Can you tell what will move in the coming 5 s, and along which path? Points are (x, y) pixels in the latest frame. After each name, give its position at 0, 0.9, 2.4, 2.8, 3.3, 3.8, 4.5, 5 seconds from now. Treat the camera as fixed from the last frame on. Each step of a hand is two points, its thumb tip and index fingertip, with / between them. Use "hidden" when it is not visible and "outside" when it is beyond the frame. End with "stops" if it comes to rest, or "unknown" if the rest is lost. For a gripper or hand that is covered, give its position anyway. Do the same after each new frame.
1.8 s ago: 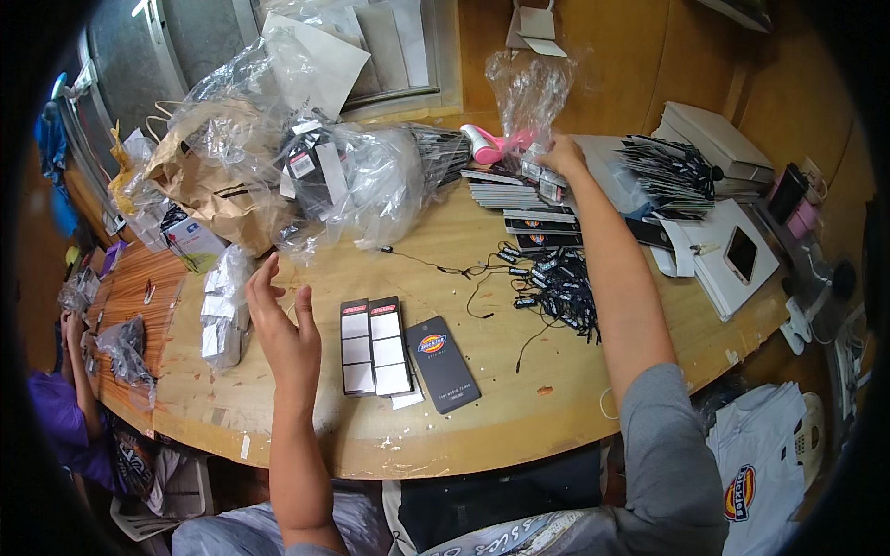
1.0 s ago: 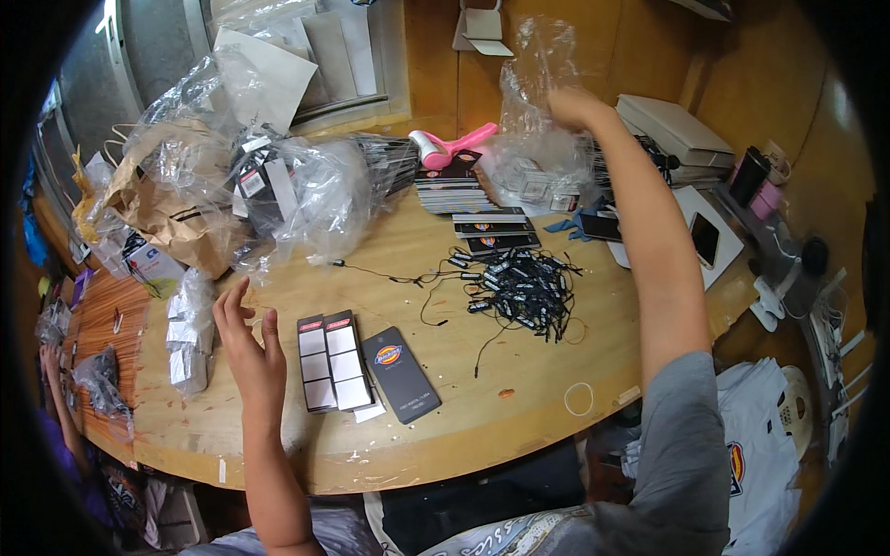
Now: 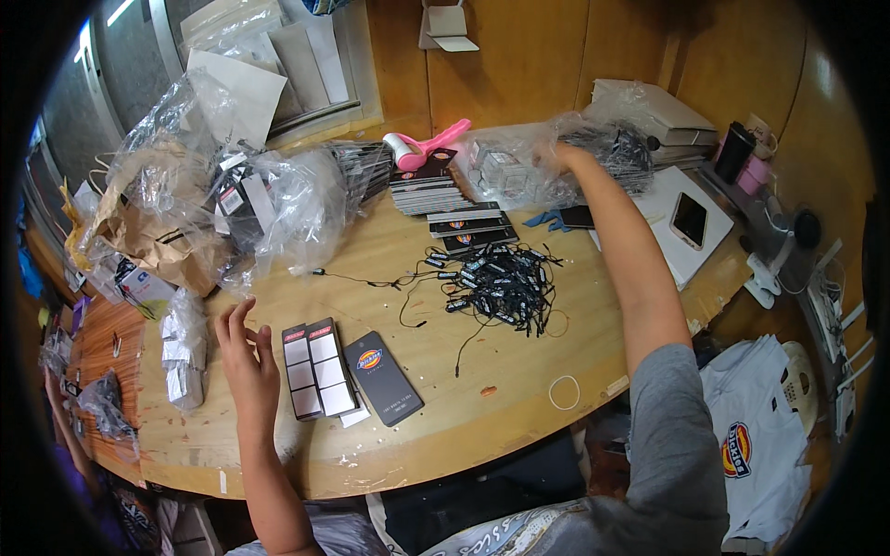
clear plastic bag of tag bundles: (535, 160) (537, 163) (551, 167) (546, 169) stops
left hand: (262, 331)/(253, 302) (258, 334)/(257, 309) (261, 340)/(267, 315) stops
right hand: (543, 173)/(532, 159) (546, 190)/(542, 168) (548, 161)/(547, 163) (544, 169)/(540, 158) (533, 151)/(541, 161) (540, 174)/(529, 158) (533, 195)/(521, 168) (540, 188)/(529, 175)

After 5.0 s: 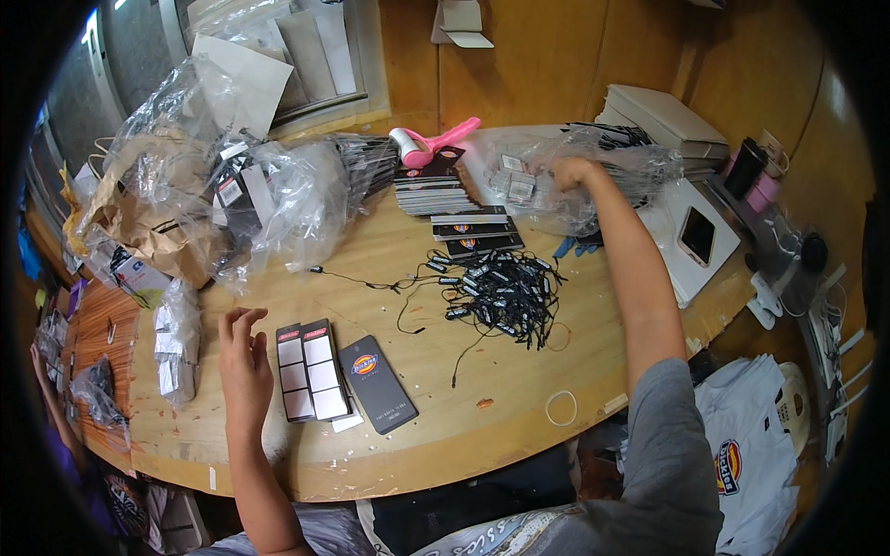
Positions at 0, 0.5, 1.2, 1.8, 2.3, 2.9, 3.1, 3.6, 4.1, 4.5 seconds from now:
clear plastic bag of tag bundles: (559, 181) (559, 182) (555, 183) (557, 184) (570, 181) (576, 192) (590, 202) stops
stack of small black, red and white tags: hidden hidden hidden hidden (571, 175) (617, 241) (610, 306) (468, 412) (474, 414) (468, 402)
thin red rubber band: hidden hidden hidden hidden hidden hidden hidden (482, 414) (503, 416) (494, 423)
left hand: (255, 340)/(261, 315) (257, 340)/(263, 315) (261, 342)/(265, 318) (261, 338)/(264, 315) (261, 335)/(263, 312) (252, 329)/(247, 303) (315, 351)/(310, 318) (474, 435)/(483, 380) (486, 434)/(484, 390) (490, 428)/(475, 380)
right hand: (550, 193)/(539, 179) (537, 201)/(517, 162) (529, 189)/(513, 168) (518, 128)/(532, 124) (554, 141)/(551, 140) (640, 261)/(637, 221) (618, 336)/(636, 292) (526, 429)/(527, 401) (517, 414)/(524, 407) (512, 423)/(516, 413)

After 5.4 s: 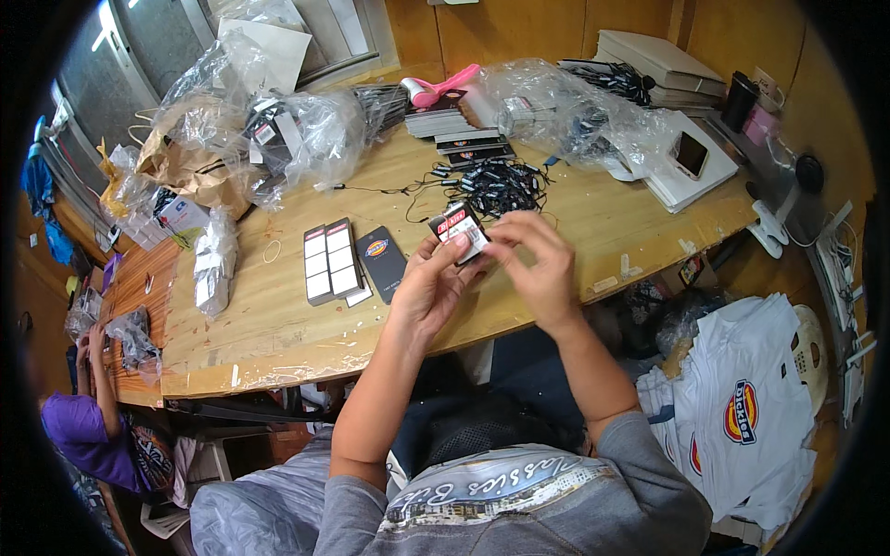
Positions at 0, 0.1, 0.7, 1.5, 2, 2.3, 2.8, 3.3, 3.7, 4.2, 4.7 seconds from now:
stack of small black, red and white tags: (459, 234) (465, 226) (483, 235) (486, 250) (466, 203) (477, 216) (566, 187) (610, 194) (617, 195) (643, 197) (613, 221)
thin red rubber band: hidden hidden (494, 230) (501, 220) hidden hidden hidden (549, 181) hidden hidden hidden
left hand: (458, 240)/(454, 226) (456, 234)/(467, 224) (494, 248)/(478, 226) (492, 262)/(487, 236) (474, 216)/(464, 204) (488, 215)/(473, 212) (508, 209)/(508, 182) (548, 185)/(547, 182) (568, 251)/(555, 214) (600, 217)/(592, 188) (461, 200)/(414, 175)
right hand: (496, 242)/(500, 224) (497, 250)/(506, 230) (517, 210)/(521, 206) (523, 204)/(522, 198) (476, 216)/(472, 182) (489, 224)/(470, 190) (571, 192)/(562, 155) (614, 203)/(606, 166) (624, 206)/(612, 164) (653, 205)/(644, 160) (629, 225)/(614, 181)

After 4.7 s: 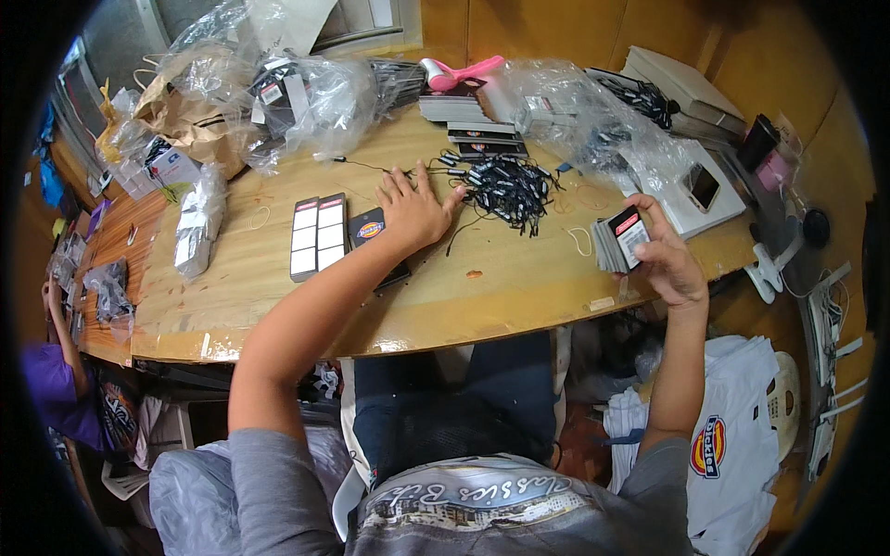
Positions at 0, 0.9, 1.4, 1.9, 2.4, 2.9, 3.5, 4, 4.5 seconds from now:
stack of small black, red and white tags: (622, 240) (428, 208) (440, 211) (453, 200) (437, 202) stops
clear and yellow bag of white tag stacks: (127, 153) (127, 153) (127, 153) (127, 153) (127, 153) (127, 153) (129, 149) (133, 151) (121, 189)
left hand: (465, 192)/(419, 159) (384, 184)/(386, 185) (421, 169)/(440, 175) (430, 159)/(434, 164) unknown
right hand: (639, 249)/(629, 200) (418, 201)/(426, 187) (412, 195)/(415, 186) (453, 176)/(453, 154) (500, 249)/(485, 241) (498, 166)/(480, 159) (350, 373)/(305, 363) (332, 355)/(301, 343) (333, 355)/(298, 340)

